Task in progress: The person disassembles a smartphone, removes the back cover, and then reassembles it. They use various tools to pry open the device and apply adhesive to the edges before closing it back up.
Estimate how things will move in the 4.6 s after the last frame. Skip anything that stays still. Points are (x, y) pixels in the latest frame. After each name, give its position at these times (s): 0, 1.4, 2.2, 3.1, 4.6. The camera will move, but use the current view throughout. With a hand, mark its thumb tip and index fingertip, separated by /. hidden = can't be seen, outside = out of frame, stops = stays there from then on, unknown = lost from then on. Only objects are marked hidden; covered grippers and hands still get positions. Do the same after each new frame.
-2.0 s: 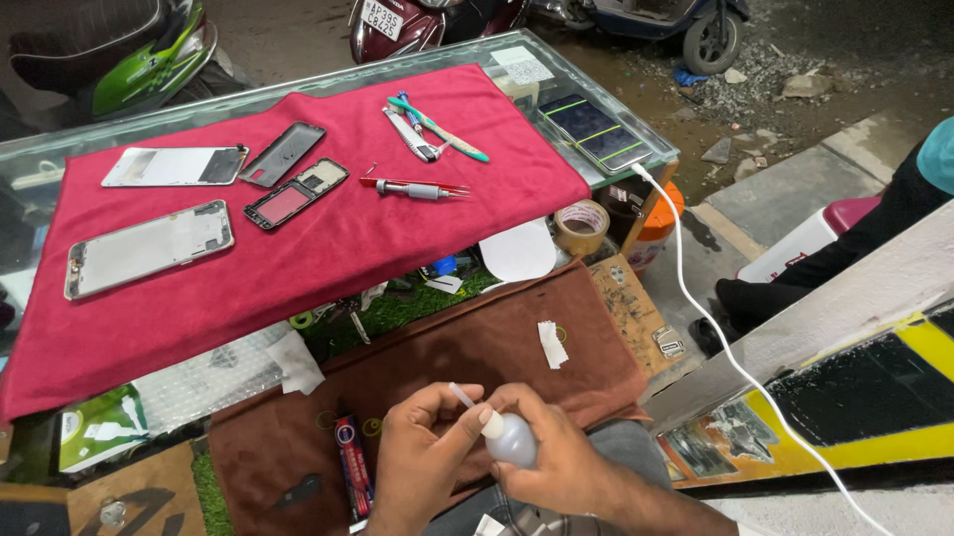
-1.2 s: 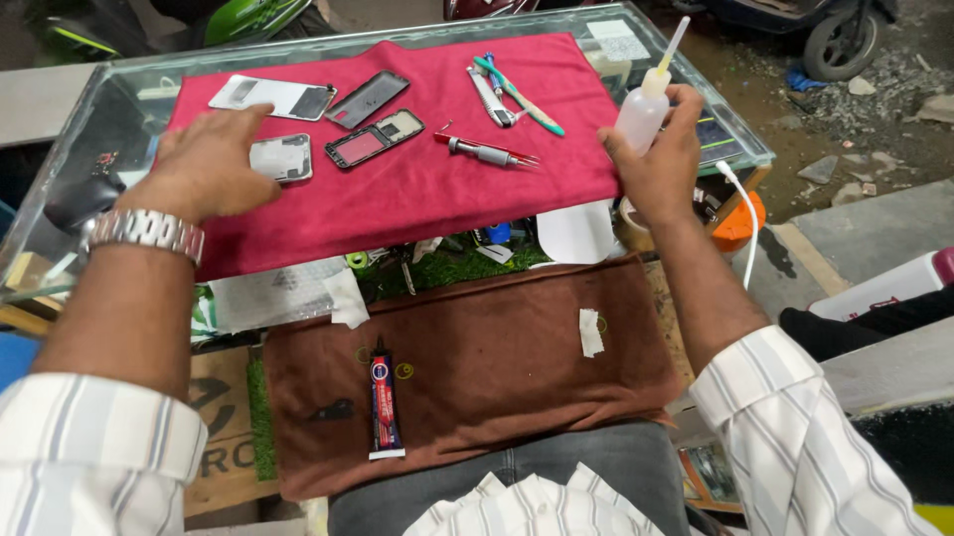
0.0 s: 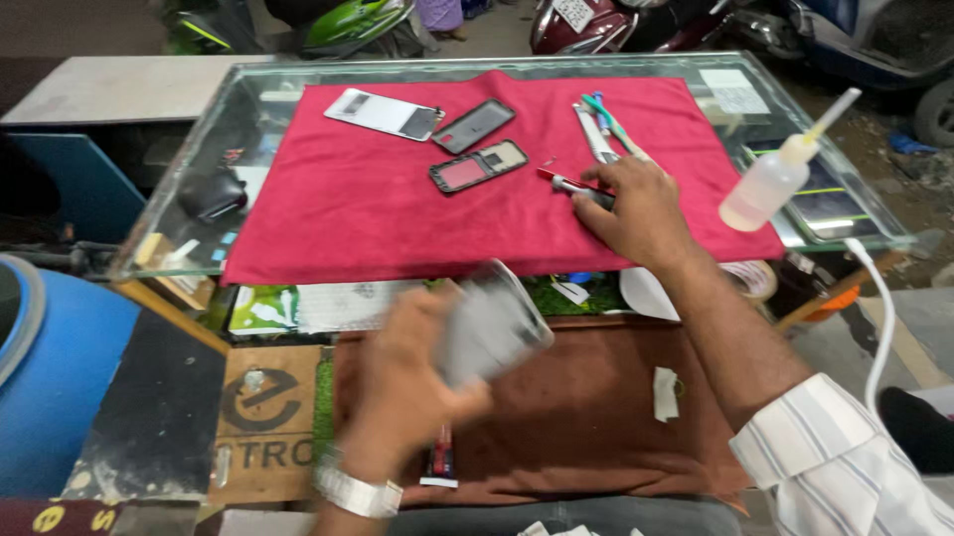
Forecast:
white Samsung phone body: (489, 325) (572, 389) (579, 390) (578, 401) (557, 409)
silver precision screwdriver: (578, 189) (633, 168) (694, 209) (667, 366) (663, 372)
left hand: (477, 375)/(456, 294) (589, 428)/(563, 349) (614, 428)/(590, 348) (585, 434)/(579, 370) (541, 395)/(538, 355)
right hand: (575, 200)/(584, 181) (612, 135)/(651, 112) (667, 170)/(743, 153) (663, 358)/(712, 341) (665, 366)/(701, 350)

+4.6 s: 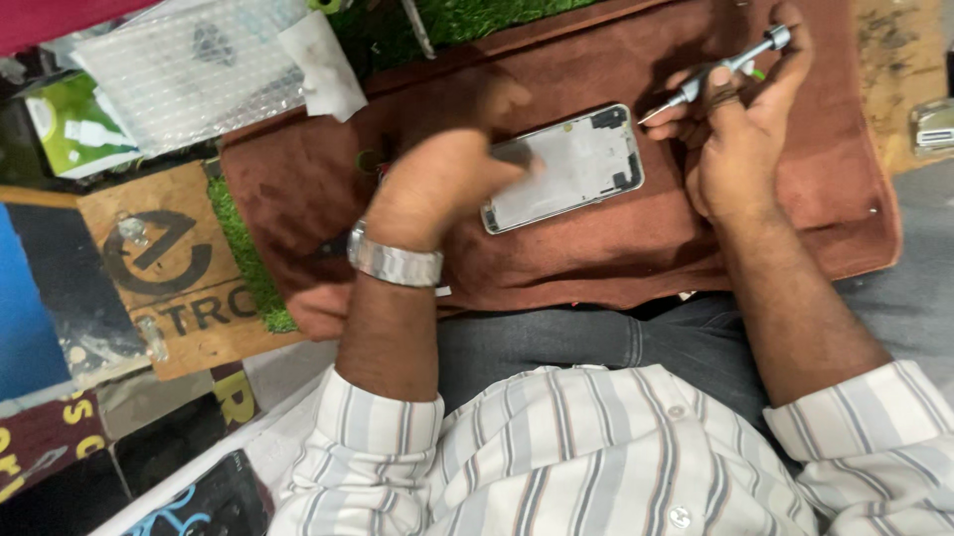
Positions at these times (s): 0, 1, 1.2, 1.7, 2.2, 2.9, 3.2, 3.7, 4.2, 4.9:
white Samsung phone body: (563, 168) (591, 176) (601, 182) (616, 187) (631, 173) (535, 103) (480, 101) (562, 167) (579, 177) (565, 193)
gold phone back cover: hidden hidden hidden hidden (658, 179) (578, 207) (581, 108) (473, 62) stops
silver precision screwdriver: (715, 74) (705, 37) (695, 49) (692, 55) (703, 57) (681, 77) (663, 81) (683, 71) (700, 77) (614, 115)
left hand: (539, 154)/(527, 95) (597, 174)/(615, 161) (601, 186)/(599, 153) (631, 208)/(618, 135) (636, 196)/(619, 114) (502, 71)/(583, 71) (435, 74)/(541, 62) (555, 147)/(569, 119) (576, 150)/(583, 134) (574, 150)/(571, 140)
right hand: (718, 64)/(777, 20) (664, 124)/(667, 64) (655, 125)/(640, 94) (674, 124)/(654, 111) (687, 132)/(691, 77) (648, 155)/(660, 122) (646, 86)/(662, 40) (641, 93)/(701, 28) (670, 96)/(779, 6) (601, 135)/(667, 56)

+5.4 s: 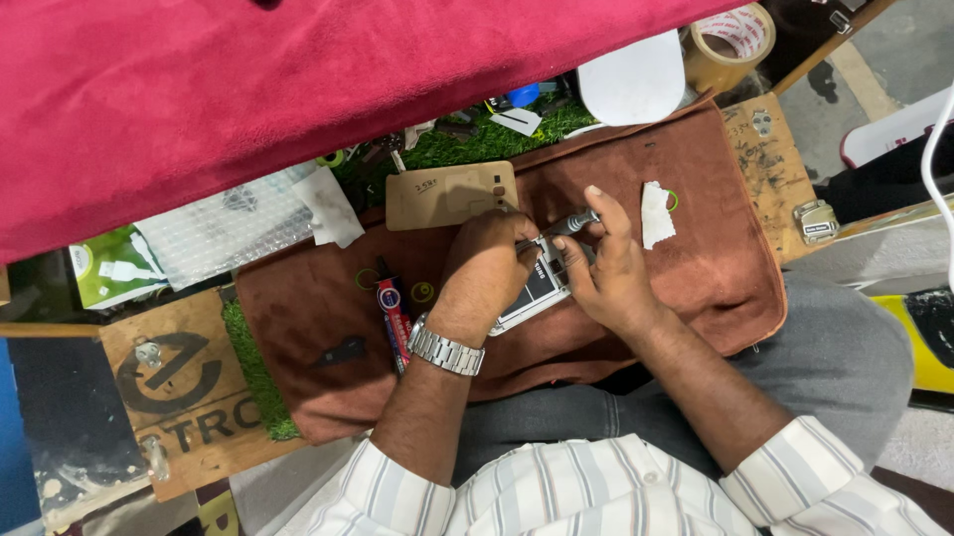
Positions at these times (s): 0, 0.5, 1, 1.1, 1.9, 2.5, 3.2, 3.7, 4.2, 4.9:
white Samsung phone body: (535, 289) (532, 287) (521, 293) (507, 295) (506, 304) (514, 293) (519, 296) (530, 285) (524, 290) (524, 290)
silver precision screwdriver: (563, 226) (570, 225) (564, 227) (563, 227) (555, 229) (568, 219) (574, 216) (655, 184) (613, 203) (606, 197)
left hand: (540, 255)/(537, 241) (542, 253)/(537, 239) (537, 243)/(534, 231) (521, 227)/(512, 220) (543, 239)/(541, 224) (548, 243)/(551, 224) (556, 246)/(549, 231) (559, 239)/(553, 235) (468, 210)/(458, 212) (300, 150)/(308, 70)
right hand: (557, 239)/(590, 185) (558, 235)/(595, 183) (546, 224)/(563, 219) (551, 223)/(564, 211) (550, 235)/(563, 208) (571, 234)/(574, 199) (578, 236)/(581, 188) (642, 189)/(679, 171) (612, 210)/(627, 202) (610, 213)/(621, 202)

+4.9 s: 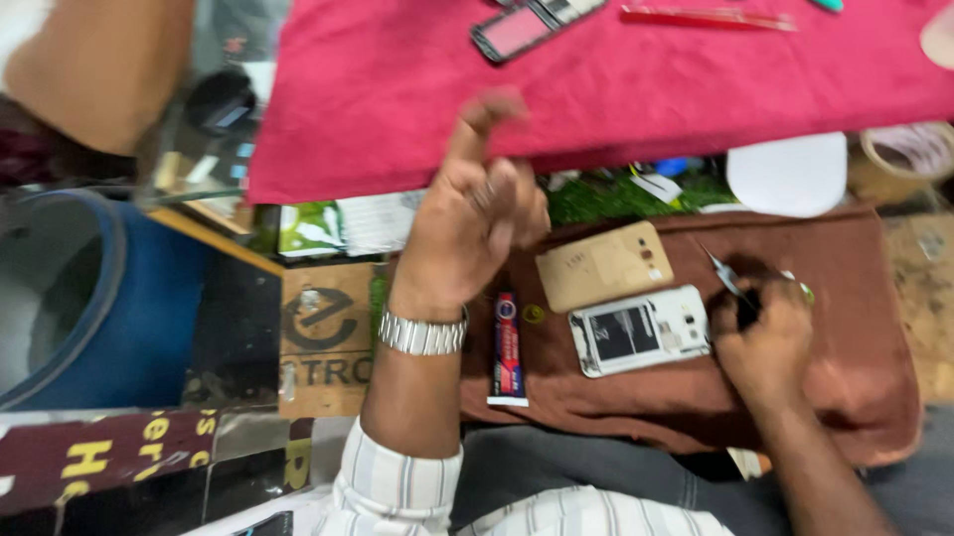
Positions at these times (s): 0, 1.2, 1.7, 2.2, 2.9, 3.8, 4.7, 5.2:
blue smartphone: hidden outside outside outside (791, 323) (811, 381) (800, 370) (782, 335)
black phone case: hidden outside outside outside (794, 323) (818, 351) (811, 367) (776, 347)
left hand: (495, 170)/(516, 115) outside outside outside (804, 375)/(750, 273) (786, 374)/(771, 346) (776, 358)/(781, 334) (757, 360)/(753, 287)
right hand: (727, 295)/(742, 287) (719, 298)/(741, 276) (716, 297)/(736, 277) (719, 301)/(739, 284) (788, 346)/(791, 307) (799, 369)/(824, 323) (791, 381)/(815, 352) (805, 351)/(828, 321)

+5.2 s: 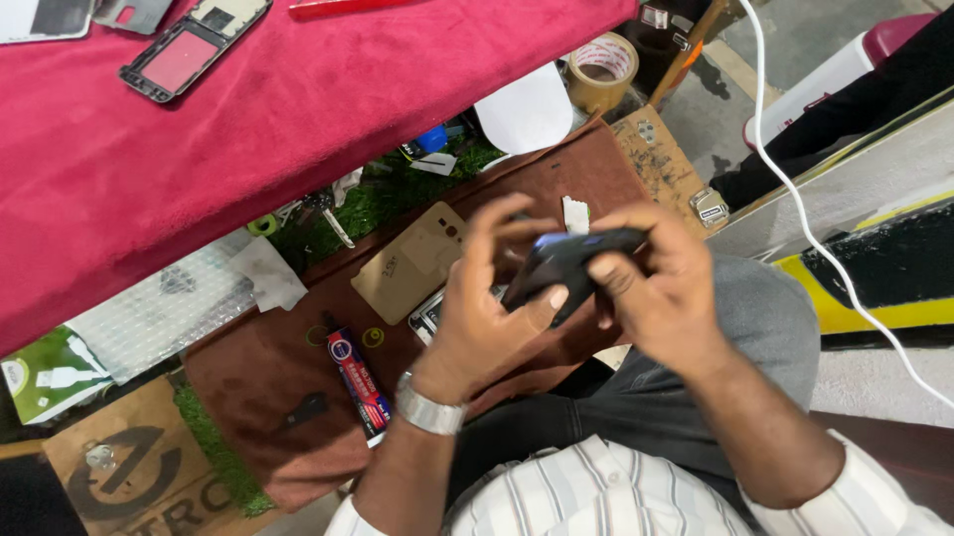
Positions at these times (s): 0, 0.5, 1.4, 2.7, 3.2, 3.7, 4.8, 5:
red tweezers: (355, 6) (355, 6) (355, 6) (355, 6) (524, 164) (616, 250) (646, 208) (618, 255)
blue smartphone: (571, 256) (568, 252) (513, 237) (533, 255) (482, 252) (519, 270) (554, 308) (544, 299)
black phone case: (566, 271) (572, 255) (561, 283) (114, 137) stops
left hand: (560, 288)/(531, 227) (563, 281)/(572, 269) (470, 233)/(537, 214) (504, 245)/(541, 216) (534, 276)/(465, 208) (562, 286)/(496, 228) (578, 341)/(555, 262) (569, 331)/(543, 257)
right hand: (593, 261)/(599, 227) (591, 221)/(589, 195) (609, 280)/(594, 258) outside unknown

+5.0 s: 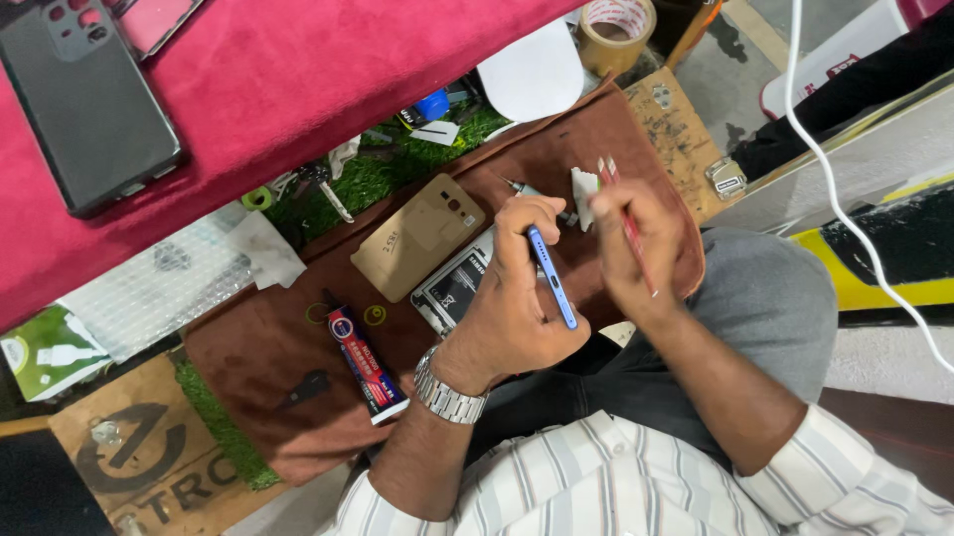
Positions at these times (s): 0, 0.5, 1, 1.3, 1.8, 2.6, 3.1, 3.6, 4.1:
red tweezers: (630, 231) (580, 274) (577, 284) (660, 267) (559, 289) (560, 298) (557, 311) (588, 185) (576, 164)
blue smartphone: (552, 277) (519, 252) (490, 264) (499, 270) (503, 270) (505, 269) (479, 264) (505, 273) (519, 281)
left hand: (577, 309)/(551, 233) (560, 284)/(519, 230) (408, 269)/(486, 230) (419, 283)/(495, 234) (431, 283)/(501, 233) (437, 275)/(503, 229) (406, 262)/(474, 224) (396, 251)/(448, 168) (422, 251)/(472, 155)
right hand: (593, 206)/(593, 202) (550, 259)/(559, 246) (546, 259)/(559, 258) (585, 258)/(635, 218) (545, 306)/(536, 256) (543, 303)/(543, 272) (540, 306)/(542, 280) (600, 168)/(572, 121) (653, 201)/(605, 218)

